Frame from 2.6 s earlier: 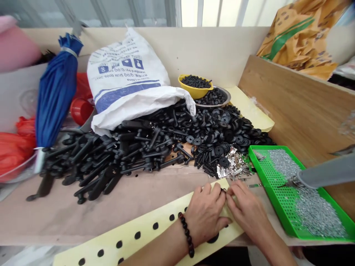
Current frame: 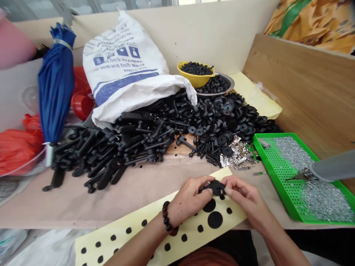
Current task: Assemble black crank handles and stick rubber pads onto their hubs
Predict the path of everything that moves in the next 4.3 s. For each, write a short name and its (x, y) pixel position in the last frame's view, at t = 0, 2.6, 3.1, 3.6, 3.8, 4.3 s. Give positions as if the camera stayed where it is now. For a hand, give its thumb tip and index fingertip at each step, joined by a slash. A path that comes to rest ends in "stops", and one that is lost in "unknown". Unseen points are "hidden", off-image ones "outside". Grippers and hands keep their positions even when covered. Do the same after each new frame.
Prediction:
mostly used yellow pad sheet: (158, 229) (160, 209) (115, 148) outside (191, 5) (195, 45)
right hand: (225, 189)/(230, 196) (223, 182)/(218, 184) (225, 149)/(221, 146) (252, 23)/(260, 12) (240, 49)/(248, 37) (250, 86)/(250, 85)

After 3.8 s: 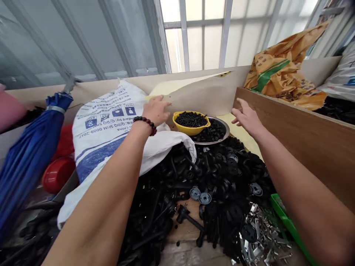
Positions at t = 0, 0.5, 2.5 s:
mostly used yellow pad sheet: (186, 83) (193, 112) (193, 112)
left hand: (166, 110)/(168, 100) (171, 121)/(172, 112) unknown
right hand: (234, 108)/(238, 97) (248, 133)/(248, 131) (260, 160)/(261, 159)

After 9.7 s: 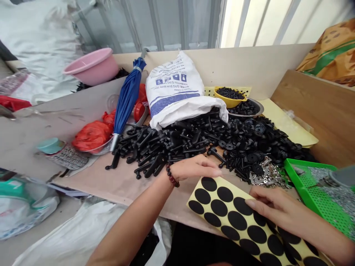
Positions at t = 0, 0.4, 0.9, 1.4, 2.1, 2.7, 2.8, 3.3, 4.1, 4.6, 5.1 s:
full yellow sheet of black pads: (263, 225) (261, 221) (261, 221) (246, 203) (237, 151) (253, 169) (254, 168) (252, 173) (278, 172) (274, 171) (274, 171)
left hand: (224, 176)/(223, 184) (203, 185)/(207, 187) (205, 189)/(212, 184) (213, 134)/(212, 126) (224, 175)/(224, 169) (212, 174)/(217, 170) (210, 174)/(217, 173) (208, 172)/(214, 175) (214, 200)/(223, 198) (215, 205)/(219, 188) (218, 206)/(219, 189)
right hand: (246, 199)/(257, 212) (246, 197)/(257, 210) (250, 196)/(257, 210) (247, 171)/(240, 171) (284, 137)/(281, 129) (308, 151)/(308, 149) (313, 150)/(308, 149) (308, 153)/(331, 145) (244, 186)/(237, 182) (225, 187)/(219, 184) (222, 184)/(220, 187)

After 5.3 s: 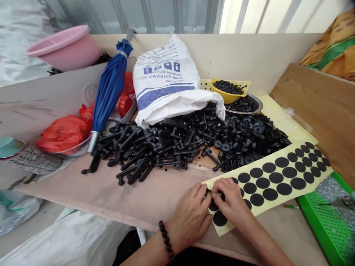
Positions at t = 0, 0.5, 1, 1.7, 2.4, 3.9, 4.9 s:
black rubber ring pad: (210, 194) (209, 199) (215, 196) (234, 185) (226, 191) (218, 193) hidden
black crank handle: hidden hidden (185, 140) (215, 180) (215, 189) (209, 193) hidden
left hand: (212, 216)/(214, 196) (198, 192)/(205, 184) (191, 150)/(197, 144) (216, 184)/(217, 171) (214, 198)/(221, 181) (217, 196)/(216, 189) (132, 253)/(139, 238)
right hand: (216, 192)/(215, 197) (218, 198)/(219, 205) (221, 196)/(225, 201) (239, 183)/(242, 191) (232, 190)/(236, 197) (226, 194)/(223, 196) (223, 203)/(218, 203)

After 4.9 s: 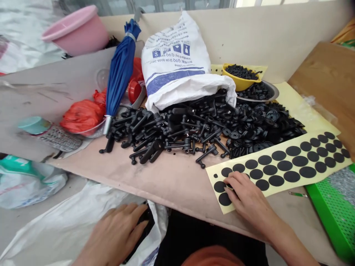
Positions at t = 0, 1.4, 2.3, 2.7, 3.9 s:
black rubber ring pad: (220, 187) (217, 187) (223, 185) (237, 179) (230, 182)
black crank handle: hidden hidden (203, 145) (216, 158) (220, 181)
left hand: (143, 220)/(149, 209) (219, 201)/(220, 189) (206, 158)/(207, 153) (207, 161)/(211, 159) (218, 188)/(231, 176)
right hand: (227, 186)/(223, 185) (226, 184)/(225, 187) (227, 195)/(232, 200) (244, 176)/(250, 185) (239, 181)/(243, 188)

